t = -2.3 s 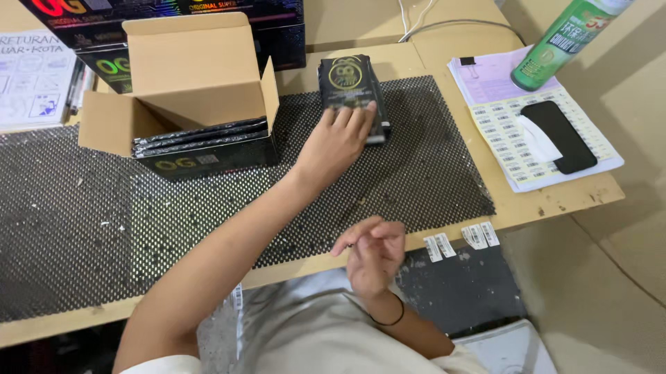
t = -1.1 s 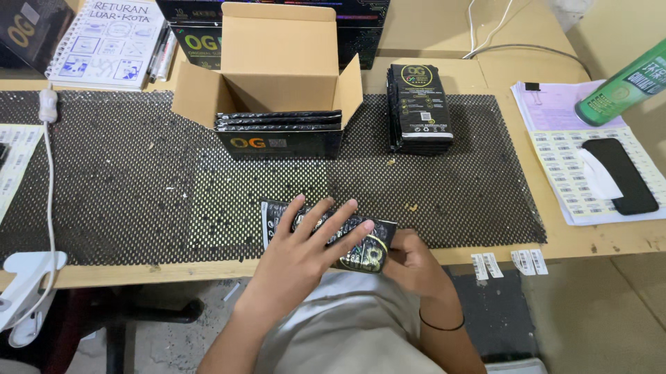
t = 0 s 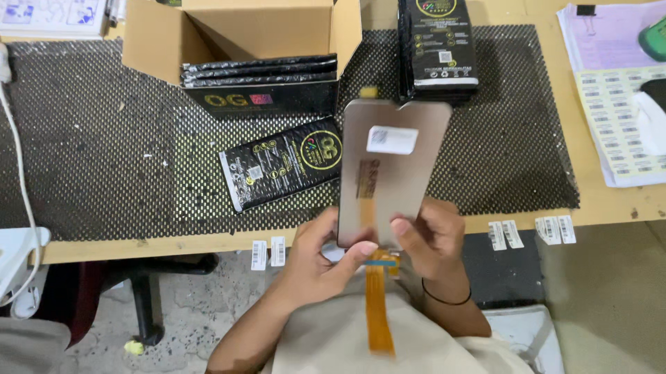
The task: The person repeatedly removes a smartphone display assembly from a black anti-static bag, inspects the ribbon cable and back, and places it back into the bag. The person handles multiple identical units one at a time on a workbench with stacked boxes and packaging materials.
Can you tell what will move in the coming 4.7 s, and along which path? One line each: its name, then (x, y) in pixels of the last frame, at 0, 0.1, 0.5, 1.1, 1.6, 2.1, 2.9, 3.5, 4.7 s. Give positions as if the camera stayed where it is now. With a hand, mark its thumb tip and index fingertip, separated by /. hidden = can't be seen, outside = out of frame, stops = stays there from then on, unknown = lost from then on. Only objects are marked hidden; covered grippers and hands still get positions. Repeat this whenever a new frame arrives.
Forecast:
phone display with orange ribbon cable: (391, 171) (400, 158) (379, 148) (371, 146) (389, 139) (415, 117) (399, 127) (405, 125) (361, 190)
left hand: (368, 247)/(362, 233) (379, 257)/(372, 249) (365, 247)/(370, 265) (374, 251)/(377, 242) (377, 246)/(379, 235) (359, 284)/(356, 261) (408, 321)/(411, 296) (383, 343)/(383, 309) (359, 263)/(381, 273)
right hand: (395, 223)/(396, 232) (405, 213)/(406, 222) (399, 196)/(397, 203) (390, 202)/(389, 216) (393, 194)/(393, 213) (423, 156)/(444, 190) (409, 160)/(421, 195) (410, 161)/(427, 194) (385, 238)/(405, 265)

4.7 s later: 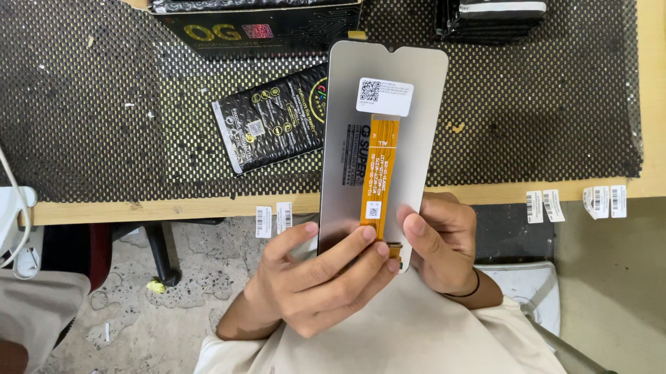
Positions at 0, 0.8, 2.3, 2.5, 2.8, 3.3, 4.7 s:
phone display with orange ribbon cable: (381, 156) (371, 179) (350, 108) (365, 121) (379, 129) (364, 159) (412, 195)
clear printed protective film: hidden hidden (371, 258) (445, 222) (457, 215) (424, 246) (410, 176)
left hand: (375, 245)/(402, 259) (409, 257)/(397, 231) (344, 200)/(312, 172) (349, 221)/(313, 179) (370, 233)/(326, 169) (348, 232)/(317, 182) (336, 194)/(363, 169)
right hand: (408, 216)/(428, 245) (416, 196)/(432, 214) (434, 302)/(437, 295) (542, 203)/(531, 191) (550, 179)/(526, 160) (519, 239)/(507, 220) (515, 108)/(514, 135)

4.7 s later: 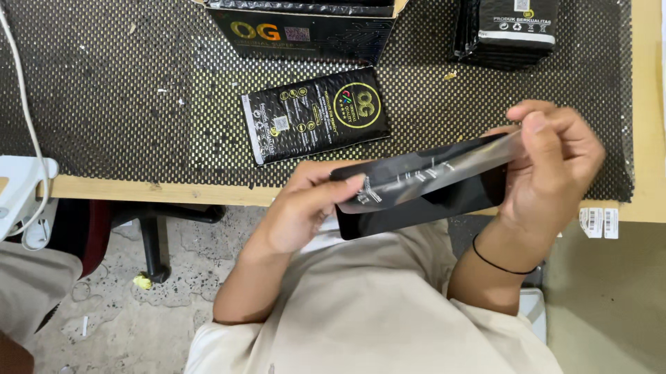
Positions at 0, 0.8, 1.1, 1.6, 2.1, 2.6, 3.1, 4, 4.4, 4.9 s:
phone display with orange ribbon cable: (429, 192) (320, 198) (322, 190) (398, 191) (413, 147) (393, 149) (388, 133) (406, 168) (373, 145) (367, 131)
clear printed protective film: (429, 175) (309, 196) (306, 190) (398, 199) (423, 154) (393, 149) (392, 129) (406, 168) (373, 145) (367, 131)
left hand: (360, 184)/(384, 165) (217, 143)/(271, 140) (221, 142)/(269, 133) (318, 191)/(348, 161) (338, 176)/(367, 143) (316, 177)/(353, 144) (328, 180)/(348, 135) (325, 204)/(354, 174) (292, 206)/(316, 165) (297, 204)/(323, 170)
right hand: (530, 120)/(527, 145) (464, 165)/(472, 171) (457, 152)/(465, 164) (526, 161)/(520, 168) (528, 127)/(529, 128) (588, 122)/(608, 134) (356, 219)/(344, 206) (500, 148)/(476, 123) (428, 176)/(404, 155) (361, 180)/(356, 182)

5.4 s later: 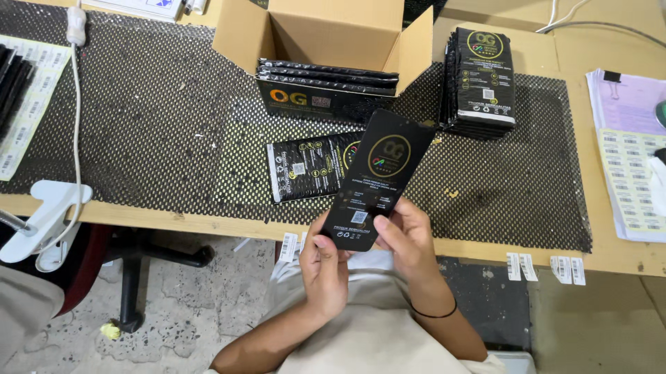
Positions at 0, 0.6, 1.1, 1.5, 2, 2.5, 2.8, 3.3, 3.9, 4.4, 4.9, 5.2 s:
phone display with orange ribbon cable: (378, 180) (384, 183) (391, 182) (395, 186) (422, 218) (404, 229) (367, 225) (267, 204) (356, 204) (405, 212) stops
clear printed protective film: (378, 180) (384, 183) (391, 182) (395, 186) (422, 218) hidden hidden hidden hidden hidden hidden hidden
white barcode sticker: (307, 245) (307, 245) (307, 245) (307, 245) (307, 245) (307, 245) (307, 245) (350, 234) (417, 217) (415, 206) (403, 203) (405, 206)
left hand: (319, 239)/(336, 212) (326, 235)/(344, 206) (327, 230)/(342, 203) (328, 232)/(344, 204) (337, 242)/(363, 225) (353, 270)/(375, 248) (332, 276)/(350, 231) (282, 258)/(268, 224) (344, 245)/(342, 212) (387, 250)/(386, 217) (387, 248)/(381, 224) (387, 249)/(385, 220)
right hand: (379, 218)/(371, 205) (404, 202)/(386, 215) (419, 196)/(391, 221) (402, 203)/(392, 210) (431, 205)/(391, 180) (427, 223)/(423, 219) (390, 230)/(392, 232) (323, 246)/(326, 246) (392, 251)/(417, 231) (410, 204)/(434, 187) (417, 197)/(441, 170) (386, 211)/(421, 197)

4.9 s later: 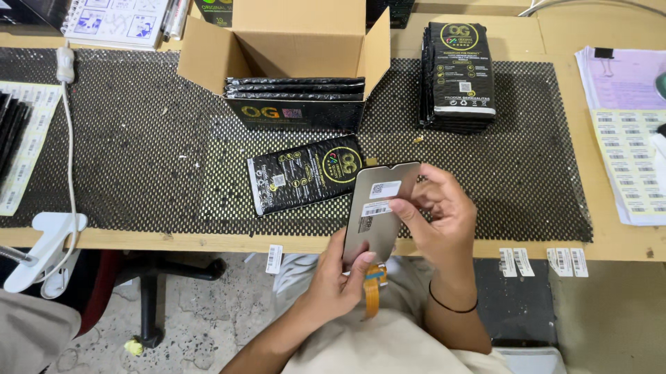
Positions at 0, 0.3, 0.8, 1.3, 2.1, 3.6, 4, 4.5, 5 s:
black OG anti-static bag: (306, 173) (306, 173) (306, 173) (312, 178) (313, 195) (303, 199) stops
phone display with orange ribbon cable: (379, 215) (382, 218) (399, 230) (410, 203) (471, 164) (444, 170) (441, 174) (443, 174) (442, 181)
white barcode sticker: (378, 209) (382, 212) (402, 211) (431, 186) (497, 164) (466, 165) (462, 170) (466, 169) (462, 180)
left hand: (368, 255)/(363, 230) (367, 256)/(365, 226) (352, 279)/(355, 225) (316, 216)/(288, 151) (312, 242)/(286, 163) (307, 230)/(299, 180) (308, 231)/(296, 181) (310, 241)/(292, 182) (311, 237)/(281, 179)
right hand: (391, 202)/(414, 172) (362, 218)/(398, 201) (413, 203)/(436, 156) (448, 186)/(467, 164) (507, 180)/(549, 179) (482, 177)/(524, 164) (478, 179)/(522, 168) (480, 187)/(525, 178) (474, 193)/(522, 182)

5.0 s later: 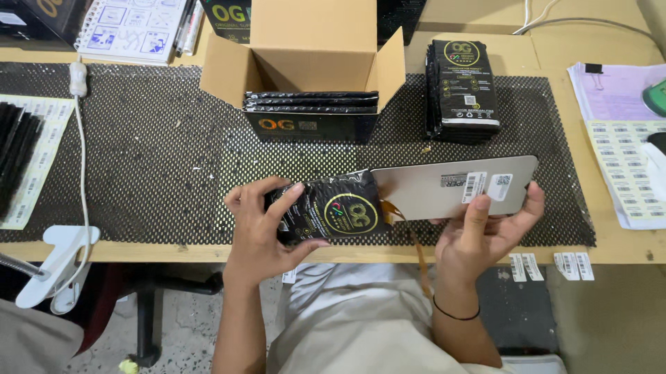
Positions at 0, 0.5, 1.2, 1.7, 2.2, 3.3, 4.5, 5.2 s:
black OG anti-static bag: (321, 210) (327, 210) (327, 203) (350, 196) (368, 175) (308, 91) stops
phone display with orange ribbon cable: (454, 188) (461, 184) (474, 183) (417, 182) hidden hidden hidden hidden
white barcode sticker: (473, 187) (478, 175) (497, 178) hidden hidden hidden hidden hidden
black OG anti-static bag: (465, 83) (465, 83) (465, 83) (465, 83) (465, 83) (449, 109) (340, 225) (306, 189)
left hand: (329, 244)/(301, 187) (337, 253)/(307, 184) (338, 239)/(322, 174) (358, 233)/(332, 167) (337, 173)/(350, 155) (444, 139)/(453, 124) (339, 254)/(354, 197) (376, 243)/(384, 236)
right hand: (486, 198)/(531, 188) (492, 200)/(548, 183) (507, 193)/(557, 189) (439, 215)/(455, 181) (412, 220)/(448, 183) (474, 224)/(500, 211) (423, 226)/(427, 232) (438, 239)/(423, 244)

